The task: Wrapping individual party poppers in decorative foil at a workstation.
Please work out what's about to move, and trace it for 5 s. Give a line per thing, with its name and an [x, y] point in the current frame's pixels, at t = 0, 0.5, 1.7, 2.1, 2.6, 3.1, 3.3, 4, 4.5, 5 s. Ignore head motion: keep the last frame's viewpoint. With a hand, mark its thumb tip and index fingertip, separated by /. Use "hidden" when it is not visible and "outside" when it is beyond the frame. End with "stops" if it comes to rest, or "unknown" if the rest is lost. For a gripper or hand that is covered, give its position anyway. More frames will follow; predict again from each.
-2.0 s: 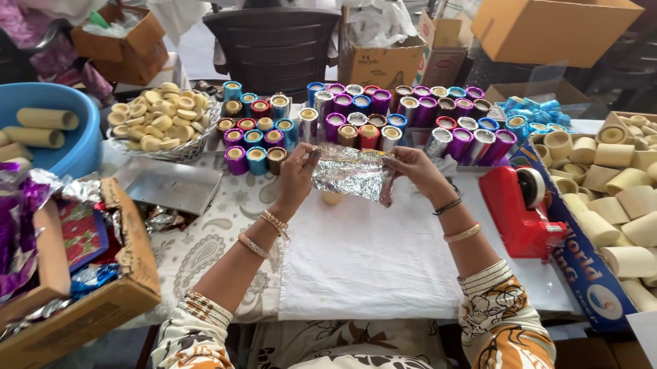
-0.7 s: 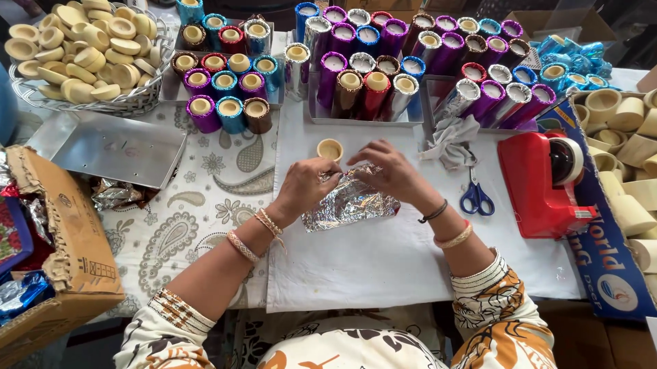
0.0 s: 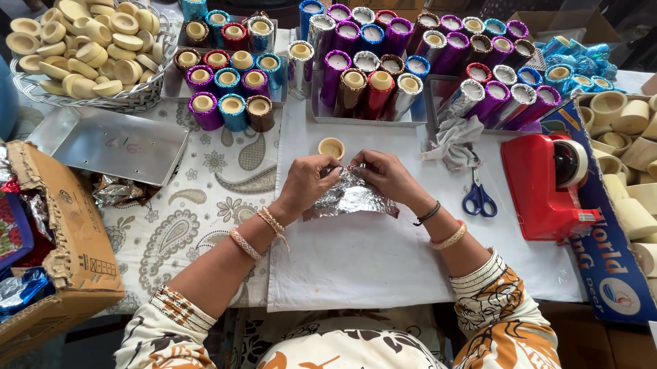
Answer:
red and silver foil sheet: [350, 195] [350, 198] [348, 161] [335, 168] [331, 163] [339, 166] [335, 166] [337, 167] [332, 163] [344, 102]
left hand: [340, 171]/[339, 167] [340, 177]/[337, 170] [363, 221]/[355, 213] [353, 179]/[354, 174] [347, 176]/[349, 170] [351, 180]/[351, 174] [350, 178]/[351, 174] [351, 181]/[351, 177] [350, 178]/[350, 173] [345, 118]/[344, 110]
right hand: [355, 171]/[354, 168] [356, 173]/[354, 170] [375, 167]/[383, 163] [365, 174]/[371, 169] [360, 174]/[360, 167] [369, 172]/[373, 169] [364, 176]/[365, 171] [378, 166]/[379, 162] [365, 176]/[366, 171] [388, 98]/[383, 86]

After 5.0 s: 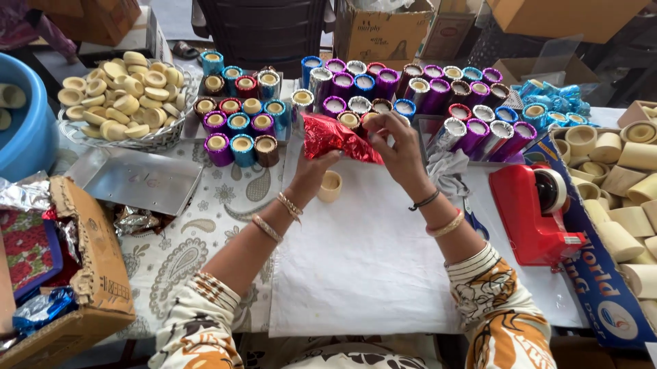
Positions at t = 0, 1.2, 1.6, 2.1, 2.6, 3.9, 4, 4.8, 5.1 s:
red and silver foil sheet: [337, 138] [367, 166] [368, 168] [370, 183] [373, 180] [358, 162] [357, 164] [360, 153] [357, 156]
left hand: [338, 153]/[338, 145] [356, 162]/[359, 150] [360, 163]/[364, 160] [363, 170]/[367, 168] [360, 165]/[367, 160] [344, 144]/[349, 147] stops
right hand: [374, 135]/[369, 125] [368, 139]/[381, 113] [367, 143]/[369, 113] [375, 142]/[378, 140] [377, 137]/[379, 126] [365, 152]/[369, 146] [365, 151]/[364, 142] stops

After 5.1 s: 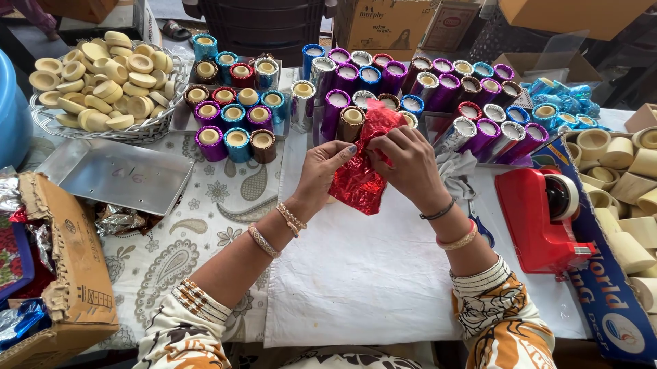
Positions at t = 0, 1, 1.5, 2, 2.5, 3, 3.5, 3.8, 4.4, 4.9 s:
red and silver foil sheet: [363, 162] [366, 142] [367, 146] [367, 150] [367, 158] [370, 146] [375, 165] [374, 170] stops
left hand: [350, 149]/[358, 149] [354, 154]/[357, 154] [355, 156]/[360, 153] [357, 157]/[361, 154] stops
right hand: [370, 154]/[373, 147] [362, 160]/[367, 151] [367, 159]/[369, 152] [369, 160]/[371, 153] [375, 153]/[372, 149] [365, 159]/[371, 153] [390, 133]/[391, 122] [381, 134]/[384, 114] [384, 129]/[390, 112] [390, 129]/[395, 114]

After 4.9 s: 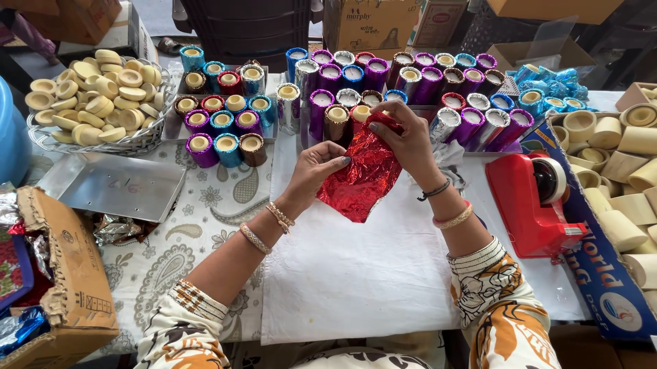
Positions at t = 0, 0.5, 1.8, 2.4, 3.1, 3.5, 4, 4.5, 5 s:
red and silver foil sheet: [364, 169] [354, 150] [348, 137] [347, 134] [349, 142] [357, 162] [361, 147] [359, 175] [363, 181]
left hand: [345, 158]/[346, 154] [338, 150]/[339, 145] [336, 150]/[339, 145] [335, 148]/[339, 148] [337, 152]/[337, 154] [332, 150]/[333, 151] [340, 151]/[334, 136] [350, 161]/[342, 137] [353, 166]/[347, 141]
right hand: [371, 126]/[375, 112] [367, 134]/[372, 135] [356, 149]/[355, 142] [351, 151]/[353, 143] [367, 143]/[367, 136] [373, 137]/[364, 117] [372, 134]/[370, 118] [364, 146]/[385, 91] [362, 145]/[370, 143]

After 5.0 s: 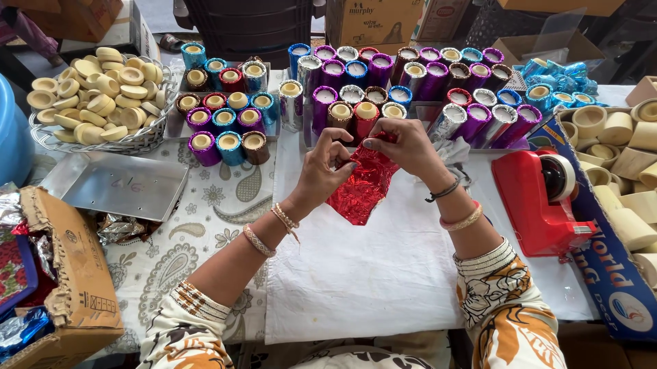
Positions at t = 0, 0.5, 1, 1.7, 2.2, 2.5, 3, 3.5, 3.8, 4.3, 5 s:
red and silver foil sheet: [365, 179] [368, 177] [372, 181] [355, 137] [355, 132] [357, 134] [355, 140] [354, 143] [361, 143] [371, 155] [383, 153]
left hand: [356, 164]/[349, 139] [356, 168]/[352, 146] [355, 162]/[351, 137] [337, 144]/[324, 130] [340, 147]/[326, 133] [345, 150]/[330, 134] [339, 146]/[323, 131] [343, 149]/[329, 134] [343, 149]/[327, 135] [352, 156]/[341, 136] [357, 158]/[344, 136]
right hand: [365, 142]/[372, 141] [367, 147]/[373, 145] [369, 144]/[372, 140] [347, 152]/[353, 146] [347, 156]/[349, 149] [348, 157]/[356, 151] [348, 154]/[348, 143] [347, 161]/[355, 151] [367, 139]/[368, 134] [378, 120]/[386, 96] [380, 116]/[394, 94]

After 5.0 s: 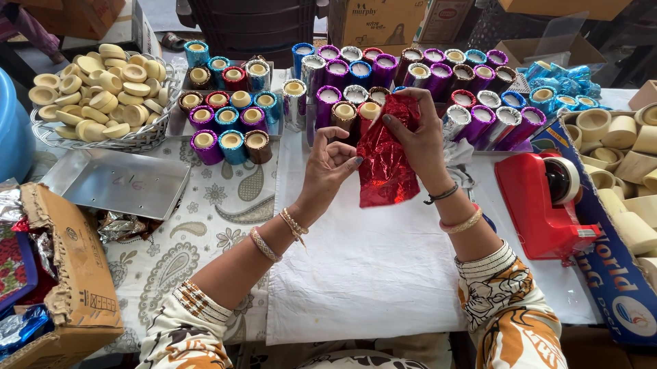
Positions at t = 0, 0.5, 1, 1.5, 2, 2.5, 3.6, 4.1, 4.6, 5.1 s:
red and silver foil sheet: [387, 154] [377, 164] [372, 163] [359, 133] [363, 144] [365, 144] [371, 175] stops
right hand: [385, 117]/[398, 94] [386, 116]/[401, 95] [360, 152]/[362, 142] [357, 154]/[361, 146] [363, 149]/[363, 142] [359, 155]/[361, 144] stops

